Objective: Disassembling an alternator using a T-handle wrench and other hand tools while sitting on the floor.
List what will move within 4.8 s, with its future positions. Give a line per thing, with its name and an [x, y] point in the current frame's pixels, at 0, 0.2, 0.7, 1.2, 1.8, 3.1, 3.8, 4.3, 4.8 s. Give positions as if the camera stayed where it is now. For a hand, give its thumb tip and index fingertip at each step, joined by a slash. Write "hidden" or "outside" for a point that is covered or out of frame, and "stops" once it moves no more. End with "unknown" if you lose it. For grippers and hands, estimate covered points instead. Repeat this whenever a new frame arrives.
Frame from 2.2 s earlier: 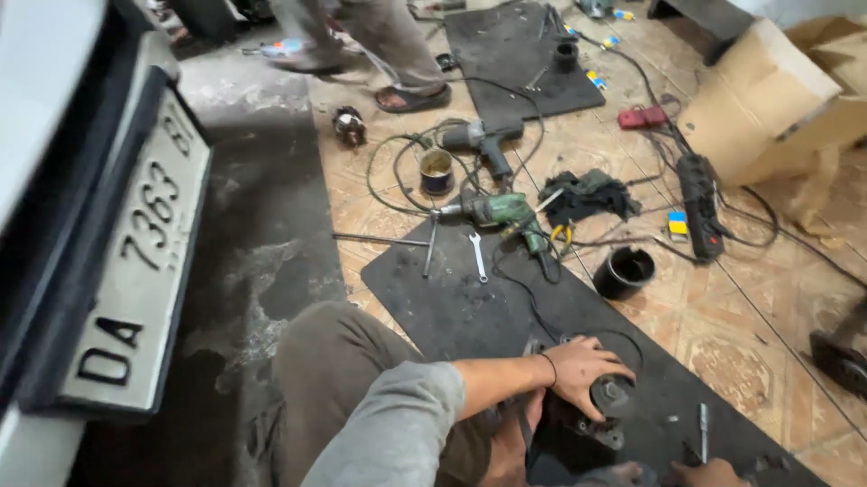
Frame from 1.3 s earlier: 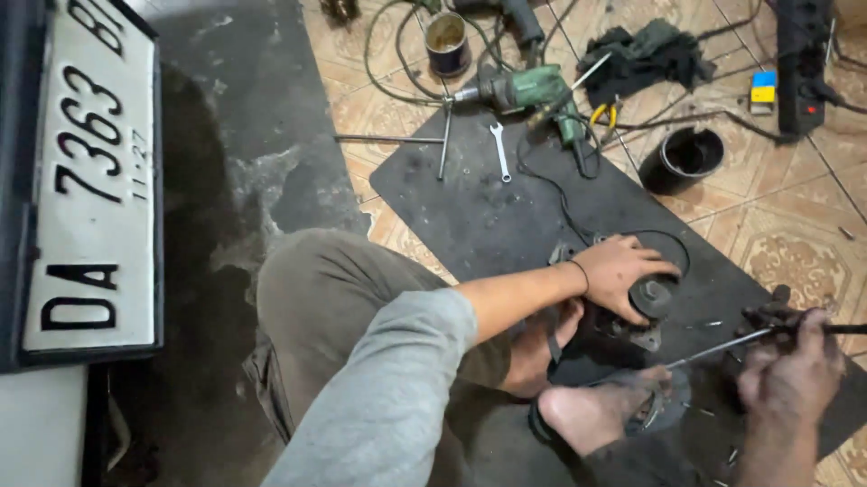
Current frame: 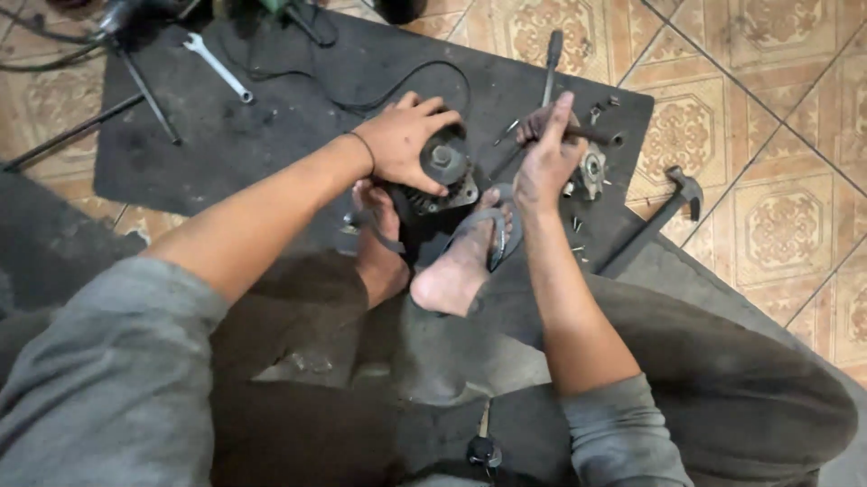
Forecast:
gray alternator with pulley: [436, 173] [437, 164] [435, 162] [433, 158] [448, 156] [424, 129] [420, 140] [433, 137] [435, 132]
three-way Y-shaped socket wrench: [546, 124] [555, 104] [538, 102] [522, 100] [521, 108] [570, 100] [571, 101] [592, 92] [598, 97]
left hand: [435, 187]/[459, 119] [427, 182]/[454, 115] [429, 179]/[452, 111] [431, 179]/[452, 109] [451, 170]/[468, 92] [483, 166]/[475, 113] [472, 179]/[468, 124] [479, 176]/[485, 122] [483, 184]/[484, 122]
right hand: [574, 94]/[546, 123] [583, 91]/[547, 113] [568, 92]/[533, 114] [538, 98]/[523, 132] [513, 107]/[507, 121] [549, 100]/[551, 116] [553, 97]/[576, 115] [582, 108]/[602, 105] [572, 88]/[614, 65]

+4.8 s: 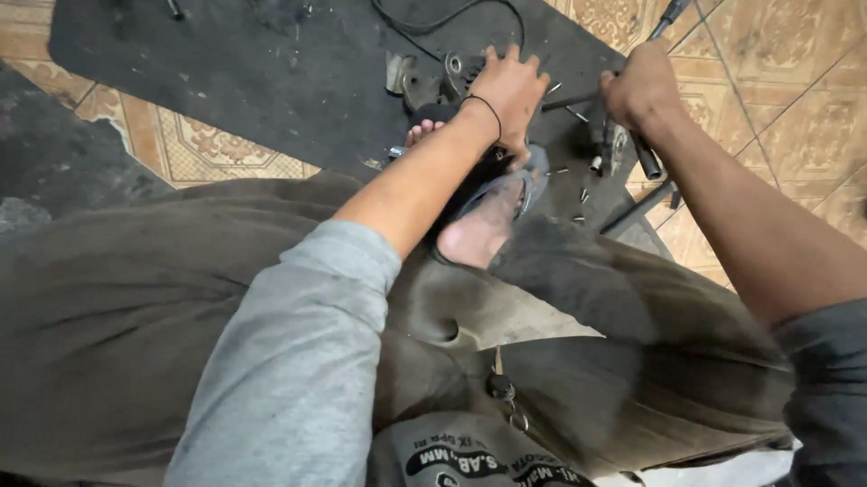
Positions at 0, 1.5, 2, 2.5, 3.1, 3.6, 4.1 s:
gray alternator with pulley: [469, 87] [505, 92] [502, 100] [487, 91] [469, 79] [499, 87] [500, 89]
three-way Y-shaped socket wrench: [626, 87] hidden hidden [597, 80] [583, 131] [567, 141] [569, 137]
left hand: [507, 151]/[521, 88] [508, 119]/[529, 62] [507, 129]/[529, 70] [517, 129]/[536, 73] [521, 118]/[525, 91] [501, 128]/[536, 88] [505, 125]/[535, 87]

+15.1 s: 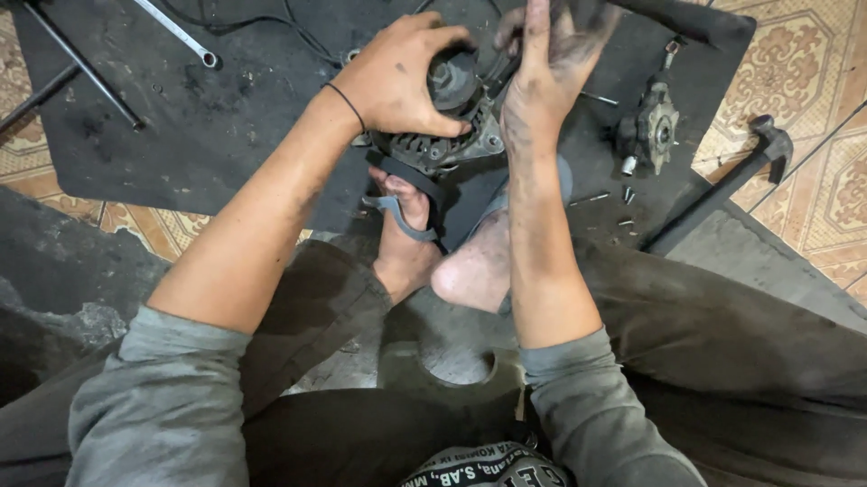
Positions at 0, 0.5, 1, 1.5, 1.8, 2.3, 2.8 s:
three-way Y-shaped socket wrench: [569, 5] [550, 2] outside outside outside outside outside
right hand: [532, 10]/outside [574, 6]/[521, 37] [596, 2]/outside outside outside outside outside

